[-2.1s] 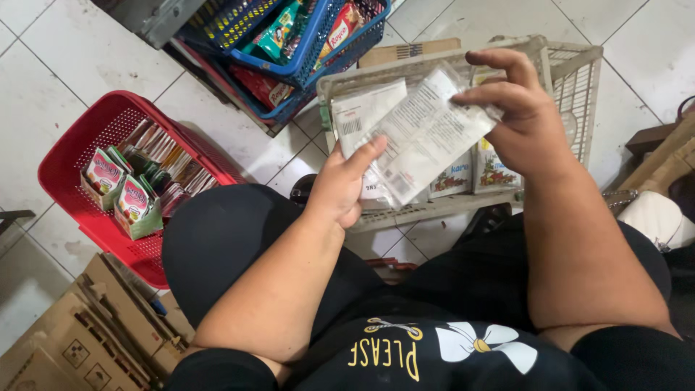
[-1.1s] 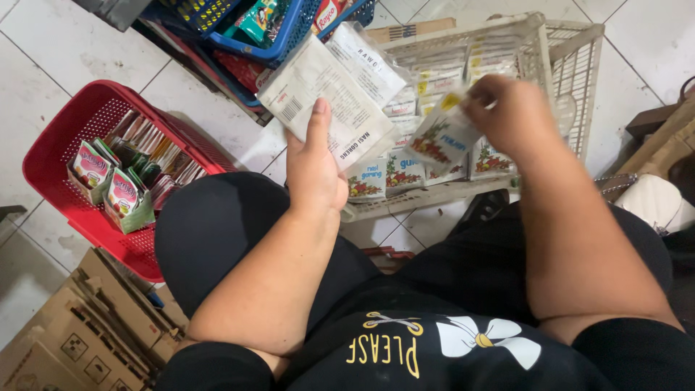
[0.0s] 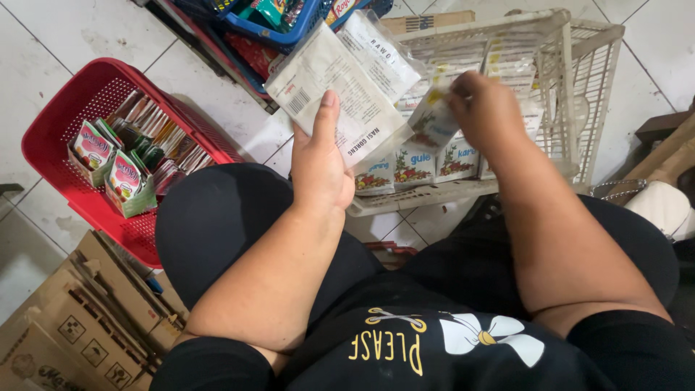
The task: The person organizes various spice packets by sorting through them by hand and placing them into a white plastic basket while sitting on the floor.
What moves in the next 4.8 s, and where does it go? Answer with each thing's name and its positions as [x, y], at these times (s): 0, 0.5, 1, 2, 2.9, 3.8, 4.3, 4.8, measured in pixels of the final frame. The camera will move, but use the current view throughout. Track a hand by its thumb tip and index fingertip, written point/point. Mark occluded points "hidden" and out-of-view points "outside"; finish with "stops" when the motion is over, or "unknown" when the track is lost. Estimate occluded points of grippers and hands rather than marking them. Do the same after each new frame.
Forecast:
white rawon spice packet: [434, 117] [411, 159] [413, 166] hidden hidden hidden hidden hidden
white rawon spice packet: [382, 59] [381, 59] [405, 70] [418, 153] [406, 171] [406, 171] [406, 171] hidden
white nasi goreng spice packet: [337, 98] [335, 100] [351, 103] [335, 103] [350, 115] [370, 171] [365, 181] [365, 181]
left hand: [327, 98]/[317, 80] [325, 101]/[321, 81] [340, 107]/[340, 90] [303, 105]/[308, 81] [318, 115]/[339, 105] [335, 114]/[344, 98] [398, 130]/[393, 117] [361, 151]/[363, 157]
right hand: [448, 98]/[455, 92] [435, 135]/[409, 121] [435, 103]/[431, 69] [433, 116]/[428, 113] [397, 138]/[407, 77] [379, 172]/[392, 146] [642, 69]/[640, 48] [523, 174]/[523, 145]

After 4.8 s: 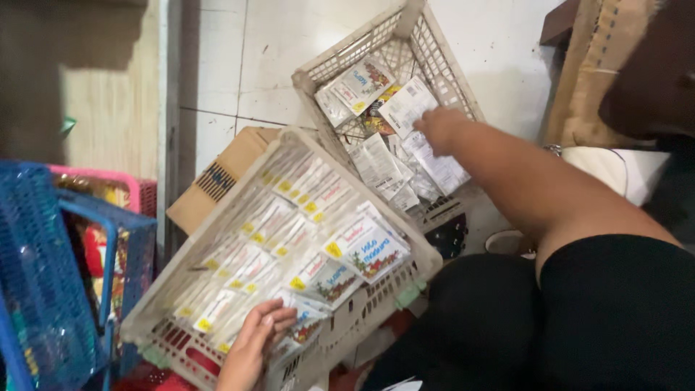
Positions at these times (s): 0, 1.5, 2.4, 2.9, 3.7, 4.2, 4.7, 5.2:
white nasi goreng spice packet: hidden [468, 36] [134, 366] [96, 348] [127, 347] [54, 390] outside outside
white rendang spice packet: hidden hidden hidden hidden [241, 328] [160, 347] [125, 368] [124, 366]
white rawon spice packet: hidden hidden hidden hidden hidden [132, 385] outside outside
left hand: [268, 318]/[281, 304] [285, 328]/[293, 300] outside/[224, 388] outside/[200, 343] outside/[229, 350] outside/[169, 356] outside/[141, 377] outside/[151, 376]
right hand: [440, 155]/[418, 125] [491, 148]/[482, 96] [249, 383]/[237, 309] [279, 318]/[257, 276] [268, 274]/[269, 262] [270, 277]/[277, 272] [277, 283]/[260, 260] [299, 285]/[285, 259]

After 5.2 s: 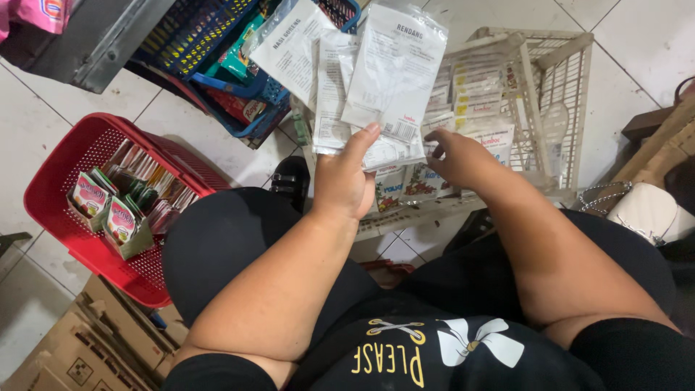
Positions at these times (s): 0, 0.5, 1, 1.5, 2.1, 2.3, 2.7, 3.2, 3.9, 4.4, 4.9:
white nasi goreng spice packet: [291, 49] [293, 51] [309, 44] [351, 45] [262, 55] [262, 56] [264, 56] [269, 56] [285, 46] [245, 49] [235, 60]
white rendang spice packet: [395, 70] [396, 71] [412, 76] [498, 101] [416, 158] [398, 189] [396, 187] [396, 187] [396, 187] hidden hidden
white rawon spice packet: hidden hidden hidden [410, 123] [358, 102] [359, 99] [357, 104] [361, 107] [409, 100] [385, 180] [387, 183]
white rawon spice packet: [331, 96] [331, 96] [341, 94] [363, 95] [308, 88] [309, 86] [307, 91] [311, 94] [340, 89] [320, 83] [313, 84]
left hand: [371, 130]/[365, 104] [374, 131]/[366, 103] [377, 132]/[375, 105] [391, 135]/[392, 109] [347, 116]/[344, 95] [348, 116]/[346, 96] [348, 119]/[345, 99] [351, 124]/[348, 97] [342, 110]/[349, 94] [316, 100]/[326, 80] [308, 105]/[315, 84]
right hand: [429, 162]/[429, 139] [434, 144]/[433, 143] [443, 143]/[444, 123] [544, 70]/[558, 60] [419, 156]/[410, 153] [398, 176]/[388, 171] [413, 169]/[404, 146] [407, 167]/[411, 158] [445, 119]/[441, 113] [398, 200]/[400, 189] [409, 197]/[418, 176]

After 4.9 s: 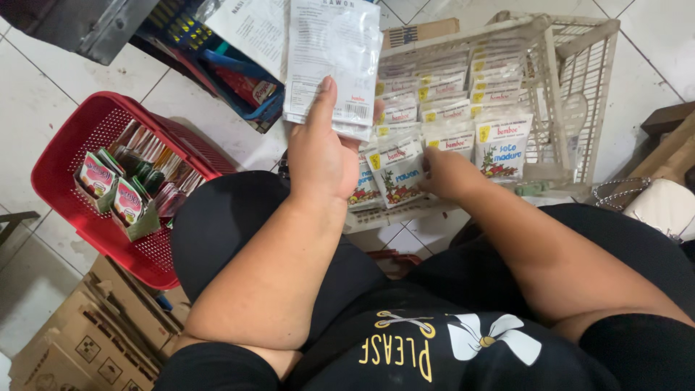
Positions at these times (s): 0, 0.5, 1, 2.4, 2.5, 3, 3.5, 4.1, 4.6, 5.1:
white nasi goreng spice packet: [252, 33] [258, 33] [263, 30] [272, 9] [278, 9] [276, 7] [295, 1] [385, 44] [315, 30] [349, 31]
white rawon spice packet: [399, 172] [399, 172] [407, 172] [411, 181] stops
white rawon spice packet: [332, 63] [333, 70] [340, 66] [481, 72] [438, 92] hidden hidden hidden hidden hidden
white rawon spice packet: hidden hidden hidden [344, 65] [347, 69] [348, 62] [369, 61] [460, 114] [392, 109] hidden
left hand: [327, 85]/[334, 63] [329, 88]/[334, 64] [333, 89]/[338, 66] [335, 81]/[341, 66] [335, 80]/[344, 67] [340, 76]/[344, 58] [359, 80]/[364, 63] [390, 98]/[387, 78] [339, 87]/[323, 68] [356, 90]/[355, 74]
right hand: [420, 187]/[429, 167] [425, 176]/[424, 167] [433, 177]/[433, 171] [530, 42]/[531, 36] [476, 69]/[470, 60] [377, 76]/[367, 68] [422, 117]/[418, 106] [524, 113]/[522, 109] [412, 84]/[411, 71] [357, 71]/[345, 50]

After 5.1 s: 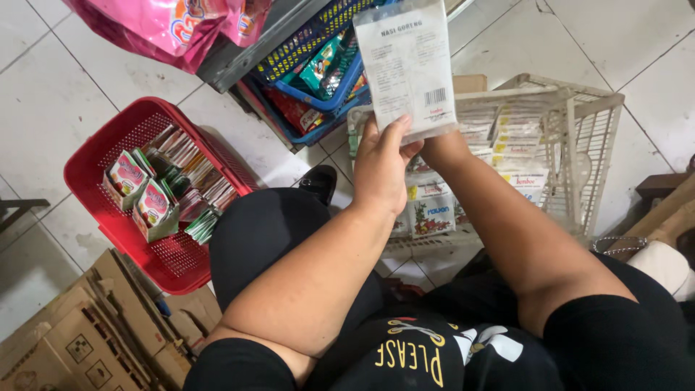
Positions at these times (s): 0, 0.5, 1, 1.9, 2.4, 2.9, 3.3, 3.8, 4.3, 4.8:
white nasi goreng spice packet: [407, 71] [500, 117] [499, 129] [388, 147] [378, 159] stops
bunch of white spice packets: hidden hidden hidden hidden hidden [512, 191] [512, 191] [487, 188] [694, 171] [503, 246]
left hand: [403, 122]/[402, 107] [441, 140]/[464, 140] [459, 154]/[459, 136] [369, 121]/[358, 89] [402, 143]/[400, 117] [366, 148]/[367, 138] [333, 143]/[343, 133] [358, 147]/[361, 139] [427, 179]/[434, 176] [438, 176]/[483, 168]
right hand: [399, 103]/[389, 83] [524, 110]/[518, 91] [525, 155]/[520, 137] [392, 156]/[410, 141] [620, 116]/[640, 112] [556, 212]/[564, 195] [497, 205]/[521, 195] [472, 211]/[476, 207] [647, 192]/[653, 177] [540, 226]/[538, 221]

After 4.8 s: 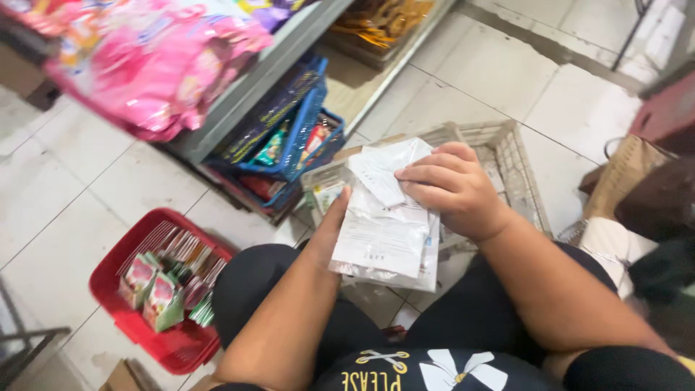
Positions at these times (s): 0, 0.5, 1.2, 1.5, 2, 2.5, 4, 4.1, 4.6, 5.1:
bunch of white spice packets: [389, 215] [356, 210] [307, 177] [306, 176] [309, 173] [316, 174] [362, 217] [360, 201] [333, 180] [336, 182]
white kare spice packet: [380, 176] [359, 180] [438, 148] [427, 170] [405, 171] [396, 167] [381, 147] [381, 147] hidden hidden
white kare spice packet: hidden hidden hidden hidden hidden hidden [377, 193] [399, 173] [397, 174] [393, 167]
left hand: [343, 186]/[389, 178] [359, 226]/[358, 184] [318, 200]/[285, 166] [312, 197]/[286, 165] [316, 191]/[291, 161] [321, 194]/[300, 163] [364, 213]/[363, 188] [363, 207]/[359, 183] [334, 188]/[320, 169] [338, 189]/[323, 169]
right hand: [419, 198]/[415, 194] [403, 218]/[377, 199] [461, 146]/[457, 142] [443, 164]/[441, 162] [423, 163]/[432, 157] [411, 170]/[415, 150] [397, 187]/[377, 175] [412, 173]/[397, 160] [412, 181]/[417, 163] [407, 171]/[410, 143]

